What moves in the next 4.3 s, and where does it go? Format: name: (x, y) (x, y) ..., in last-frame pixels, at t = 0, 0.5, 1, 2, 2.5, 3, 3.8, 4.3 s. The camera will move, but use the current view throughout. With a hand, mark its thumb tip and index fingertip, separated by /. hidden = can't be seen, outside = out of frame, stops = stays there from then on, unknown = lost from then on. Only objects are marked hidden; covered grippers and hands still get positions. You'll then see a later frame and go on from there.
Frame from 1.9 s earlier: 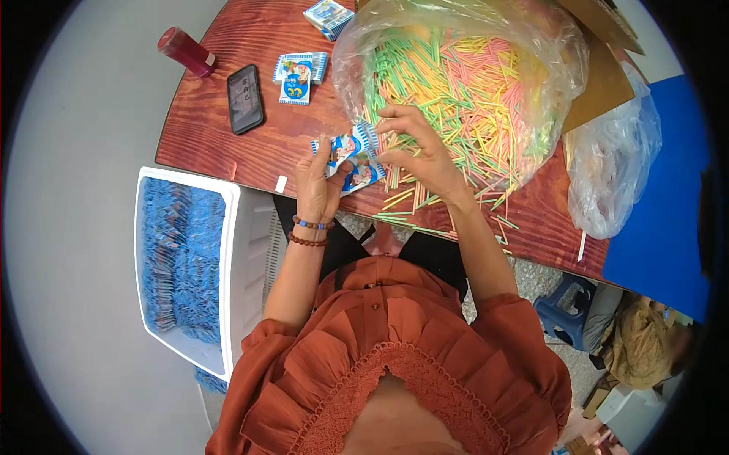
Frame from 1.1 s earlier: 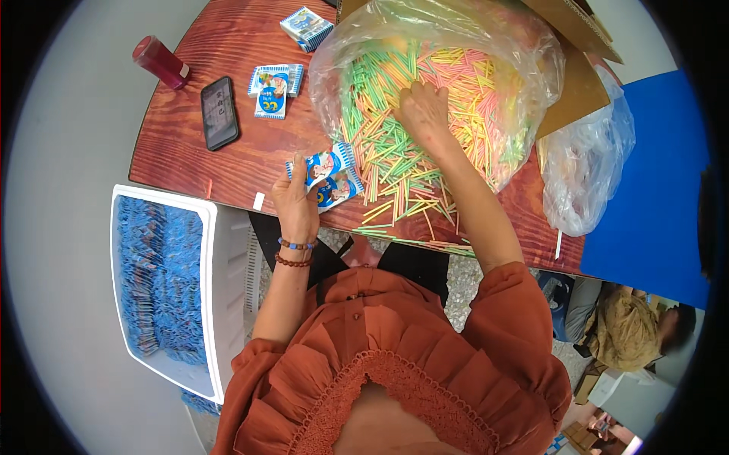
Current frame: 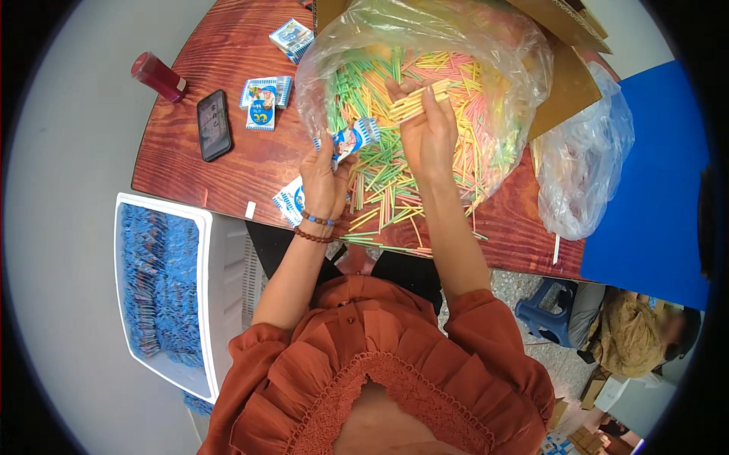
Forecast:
blue and white candy packet: (350, 140) (349, 144) (360, 135) (285, 129) (255, 112) stops
blue and white candy packet: (295, 201) (295, 201) (295, 201) (295, 201) (295, 201) (312, 192) (278, 173) (331, 169)
bunch of mostly yellow candy straws: (419, 101) (401, 126) (389, 118) hidden hidden hidden hidden hidden
left hand: (323, 138)/(339, 137) (324, 136)/(340, 129) (334, 126)/(347, 117) (278, 139)/(280, 128) (279, 138)/(258, 125) (306, 180)/(291, 180) (276, 165)/(276, 162) (305, 161)/(313, 162)
right hand: (429, 89)/(417, 85) (410, 117)/(401, 105) (400, 117)/(382, 102) (303, 114)/(301, 113) (282, 98)/(292, 95) (386, 140)/(389, 132) (303, 164)/(304, 163) (342, 160)/(341, 161)

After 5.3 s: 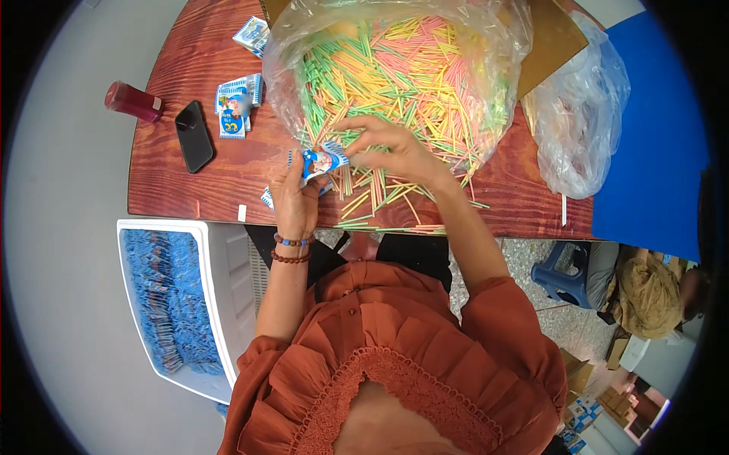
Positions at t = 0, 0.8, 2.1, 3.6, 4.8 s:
blue and white candy packet: (319, 160) (324, 158) (325, 141) (328, 139) (325, 129)
bunch of pink and yellow candy straws: hidden hidden (401, 51) (389, 92) hidden
left hand: (295, 154)/(313, 156) (302, 155)/(315, 154) (301, 142)/(319, 141) (305, 139)/(322, 140) (299, 135)/(317, 127)
right hand: (359, 156)/(348, 144) (406, 63)/(407, 55) (405, 66)/(407, 62) (381, 86)/(372, 83) (383, 78)/(395, 66)

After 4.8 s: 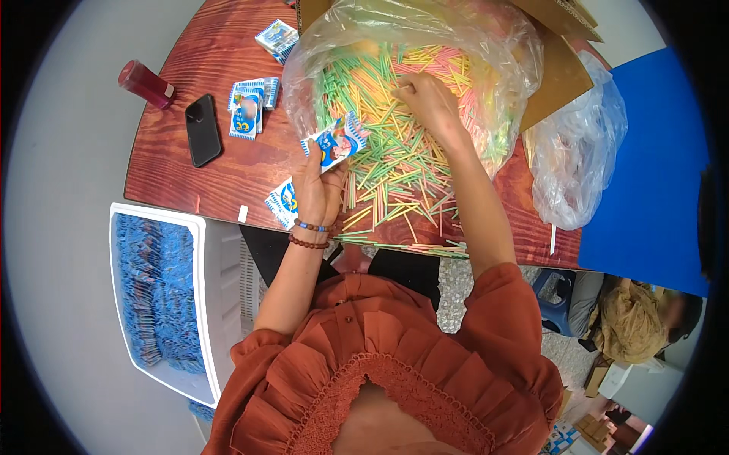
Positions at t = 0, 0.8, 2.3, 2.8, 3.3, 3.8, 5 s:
blue and white candy packet: (336, 142) (328, 140) (241, 135) (245, 123) stops
blue and white candy packet: (287, 200) (287, 200) (287, 200) (290, 195) (281, 182) (277, 176) (310, 168)
left hand: (309, 145)/(326, 139) (303, 144)/(320, 139) (232, 153)/(233, 144) (290, 185)/(274, 184) (279, 179)/(268, 181) (279, 168)/(279, 165) (285, 164)/(303, 168)
right hand: (394, 99)/(407, 89) (405, 81)/(407, 87) (256, 118)/(257, 110) (266, 109)/(264, 96) (304, 160)/(312, 151) (302, 161)/(306, 164) (377, 80)/(383, 75)

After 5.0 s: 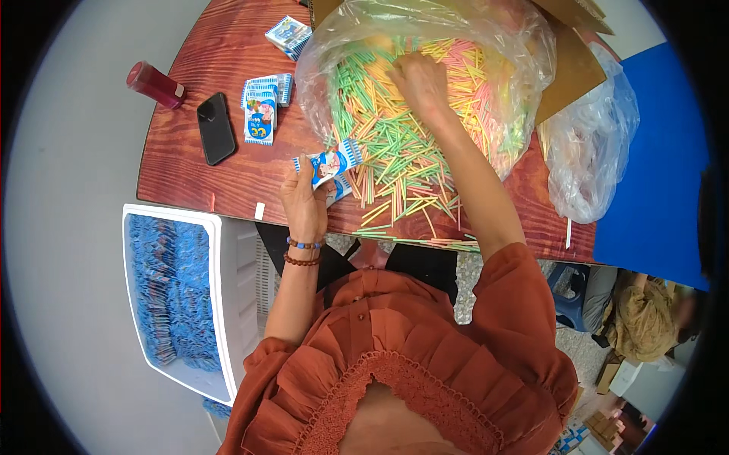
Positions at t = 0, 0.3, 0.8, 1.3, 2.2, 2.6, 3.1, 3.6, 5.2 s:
blue and white candy packet: (329, 163) (326, 163) (329, 162) (338, 144) (333, 149) (336, 140) (345, 117) (272, 137) (279, 149)
bunch of mostly yellow candy straws: hidden hidden (407, 52) (416, 78) (380, 112) hidden hidden hidden hidden
left hand: (301, 159)/(320, 162) (301, 160)/(318, 162) (303, 159)/(321, 161) (310, 147)/(329, 150) (302, 154)/(320, 145) (314, 140)/(331, 129) (321, 123)/(337, 108) (272, 146)/(272, 137) (251, 156)/(268, 142)
right hand: (392, 73)/(397, 68) (387, 68)/(393, 65) (401, 56)/(402, 55) (413, 68)/(401, 65) (376, 106)/(366, 96) (372, 109)/(349, 101) (368, 111)/(369, 92) (283, 122)/(279, 118) (287, 116)/(288, 116)

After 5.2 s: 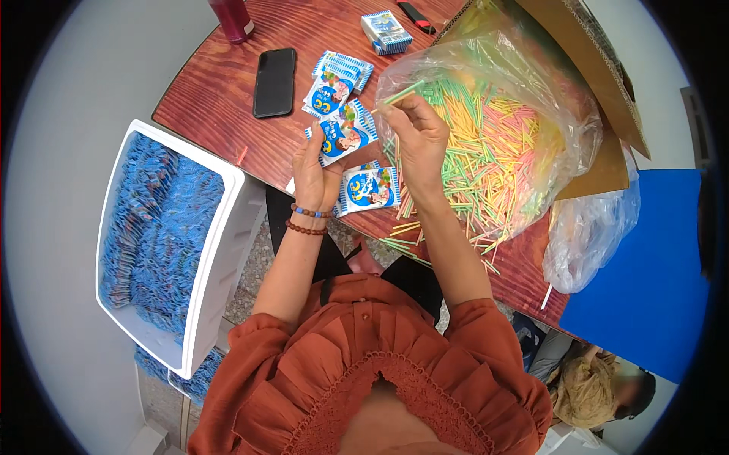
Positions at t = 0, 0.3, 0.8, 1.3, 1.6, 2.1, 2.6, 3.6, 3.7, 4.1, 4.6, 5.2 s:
blue and white candy packet: (343, 132) (339, 134) (326, 130) (317, 116) (306, 113) (324, 100) stops
blue and white candy packet: (369, 189) (369, 189) (369, 189) (369, 189) (369, 189) (369, 189) (367, 185) (388, 193) (395, 194) (428, 202) (444, 224) (400, 201)
few green and yellow candy straws: (396, 97) (383, 102) (357, 113) hidden hidden hidden hidden hidden hidden hidden hidden hidden
left hand: (311, 127)/(331, 121) (312, 128)/(328, 122) (301, 127)/(321, 116) (293, 122)/(311, 108) (289, 123)/(301, 111) (292, 130)/(285, 124) (345, 170)/(329, 168) (350, 165)/(352, 161) (355, 167)/(357, 164) (374, 167)/(383, 171) (390, 178)/(398, 182) (359, 174)/(371, 176)
right hand: (385, 108)/(385, 108) (367, 117)/(371, 119) (357, 120)/(355, 115) (329, 97)/(325, 92) (323, 91)/(317, 80) (340, 83)/(344, 79) (370, 151)/(375, 140) (384, 170)/(382, 171) (389, 173)/(387, 175) (434, 181)/(427, 179) (416, 231)/(413, 211) (476, 155)/(475, 153)

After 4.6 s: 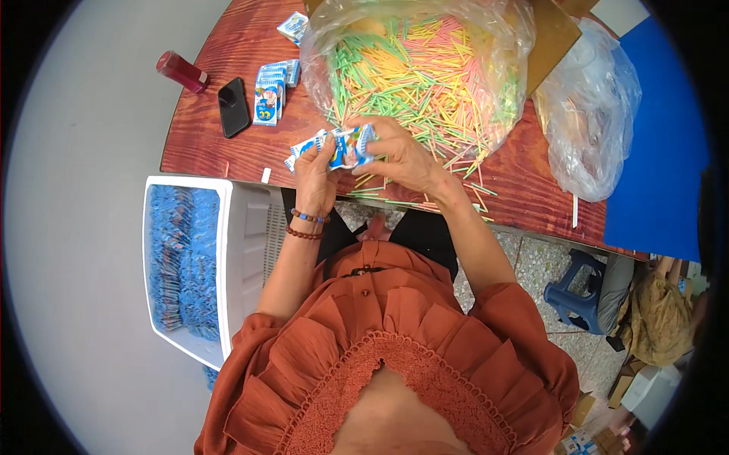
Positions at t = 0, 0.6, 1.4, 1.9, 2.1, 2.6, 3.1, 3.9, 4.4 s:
blue and white candy packet: (347, 148) (320, 151) (322, 149) (326, 149) (325, 148) (326, 147) (329, 139) (338, 129) (347, 120)
bunch of green and yellow candy straws: hidden hidden hidden (403, 66) (406, 60) (411, 66) (417, 72) (423, 70) (395, 76)
left hand: (327, 139)/(337, 140) (305, 148)/(318, 146) (307, 148)/(316, 146) (310, 148)/(319, 146) (307, 148)/(320, 146) (311, 147)/(321, 144) (313, 139)/(327, 135) (322, 129)/(337, 130) (330, 122)/(345, 122)
right hand: (361, 174)/(352, 157) (412, 89)/(413, 88) (400, 116)/(394, 103) (401, 75)/(400, 73) (407, 75)/(409, 74) (396, 109)/(399, 98) (406, 73)/(401, 74) (415, 62)/(410, 66) (386, 67)/(371, 71)

